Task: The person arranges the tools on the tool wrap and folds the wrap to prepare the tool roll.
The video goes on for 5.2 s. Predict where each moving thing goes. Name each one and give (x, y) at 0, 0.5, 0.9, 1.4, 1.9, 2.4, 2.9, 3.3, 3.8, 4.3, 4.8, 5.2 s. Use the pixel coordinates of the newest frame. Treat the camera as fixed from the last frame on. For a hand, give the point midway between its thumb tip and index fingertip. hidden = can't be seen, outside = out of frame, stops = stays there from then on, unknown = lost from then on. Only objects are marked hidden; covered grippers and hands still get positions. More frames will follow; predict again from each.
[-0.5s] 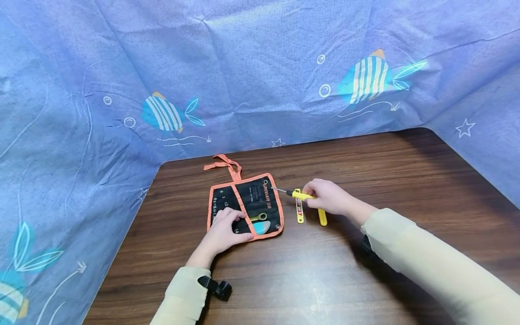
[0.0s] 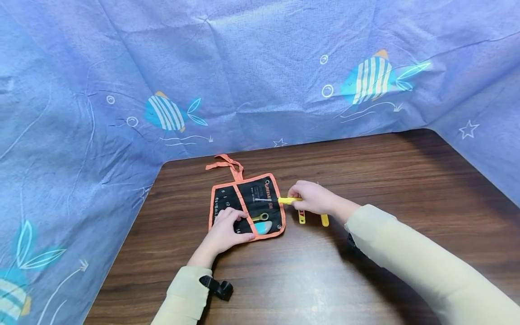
yellow-handled screwdriver: (282, 200) (275, 204) (270, 204) (261, 206) (256, 207) (256, 207) (254, 206) stops
right hand: (293, 203) (284, 204) (278, 204) (268, 205) (262, 206) (266, 205) (271, 203) (266, 204) (265, 207) (268, 208) (267, 208) (258, 211)

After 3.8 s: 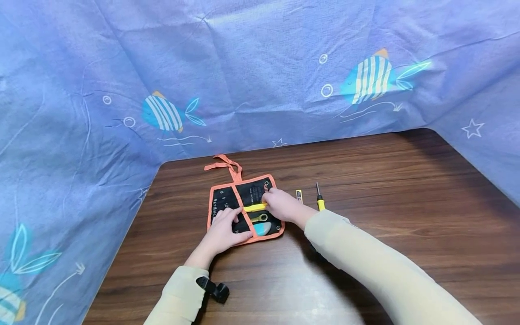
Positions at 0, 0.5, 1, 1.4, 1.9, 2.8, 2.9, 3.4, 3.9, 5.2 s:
right hand: (265, 208) (268, 209) (267, 209) (257, 212) (255, 212) (255, 210) (254, 210) (255, 211) (280, 205) (321, 210)

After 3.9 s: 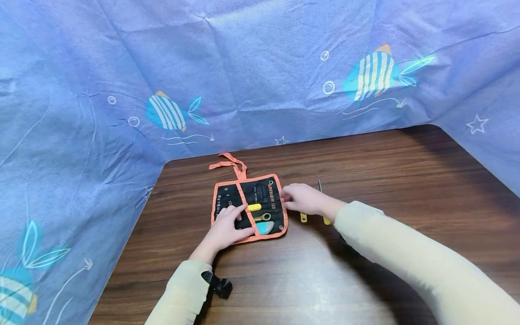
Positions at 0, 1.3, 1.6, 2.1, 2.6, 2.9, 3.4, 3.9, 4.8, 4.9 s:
yellow-handled screwdriver: (323, 202) (326, 205) (326, 205) (327, 204) (326, 199) (320, 194) (301, 192) (285, 195) (263, 198) (261, 198)
right hand: (282, 203) (324, 207) (323, 208) (326, 206) (328, 202) (327, 198) (308, 196) (291, 196) (266, 199) (264, 199)

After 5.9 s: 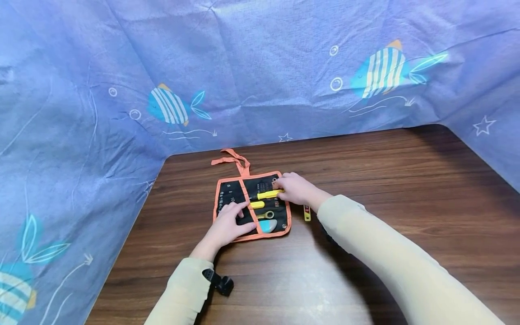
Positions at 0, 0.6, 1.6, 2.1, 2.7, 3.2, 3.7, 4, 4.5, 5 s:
left hand: (254, 214) (246, 204) stops

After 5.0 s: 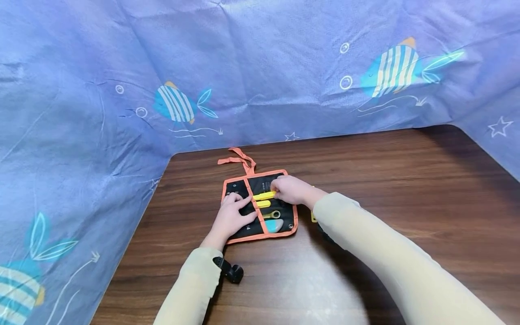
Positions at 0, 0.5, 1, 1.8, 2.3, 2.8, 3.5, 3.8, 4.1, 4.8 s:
right hand: (274, 197) (271, 196) (275, 197) (273, 197) (268, 197) (265, 197) (267, 199) (268, 199) (271, 194) (299, 191)

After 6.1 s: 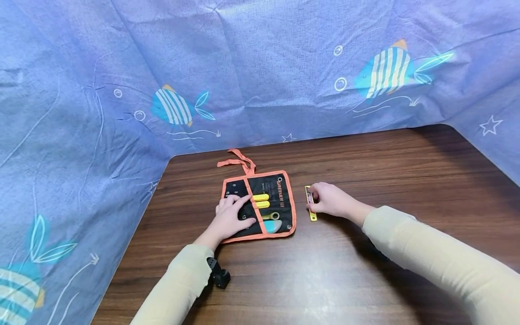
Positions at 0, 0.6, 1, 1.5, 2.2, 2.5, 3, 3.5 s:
flat yellow utility knife: (310, 203) (311, 201) (311, 199) (299, 193) (277, 190) (272, 190) (264, 190) (263, 189)
right hand: (310, 201) (310, 201) (312, 200) (302, 194) (279, 191) (275, 190) (267, 191) (265, 190)

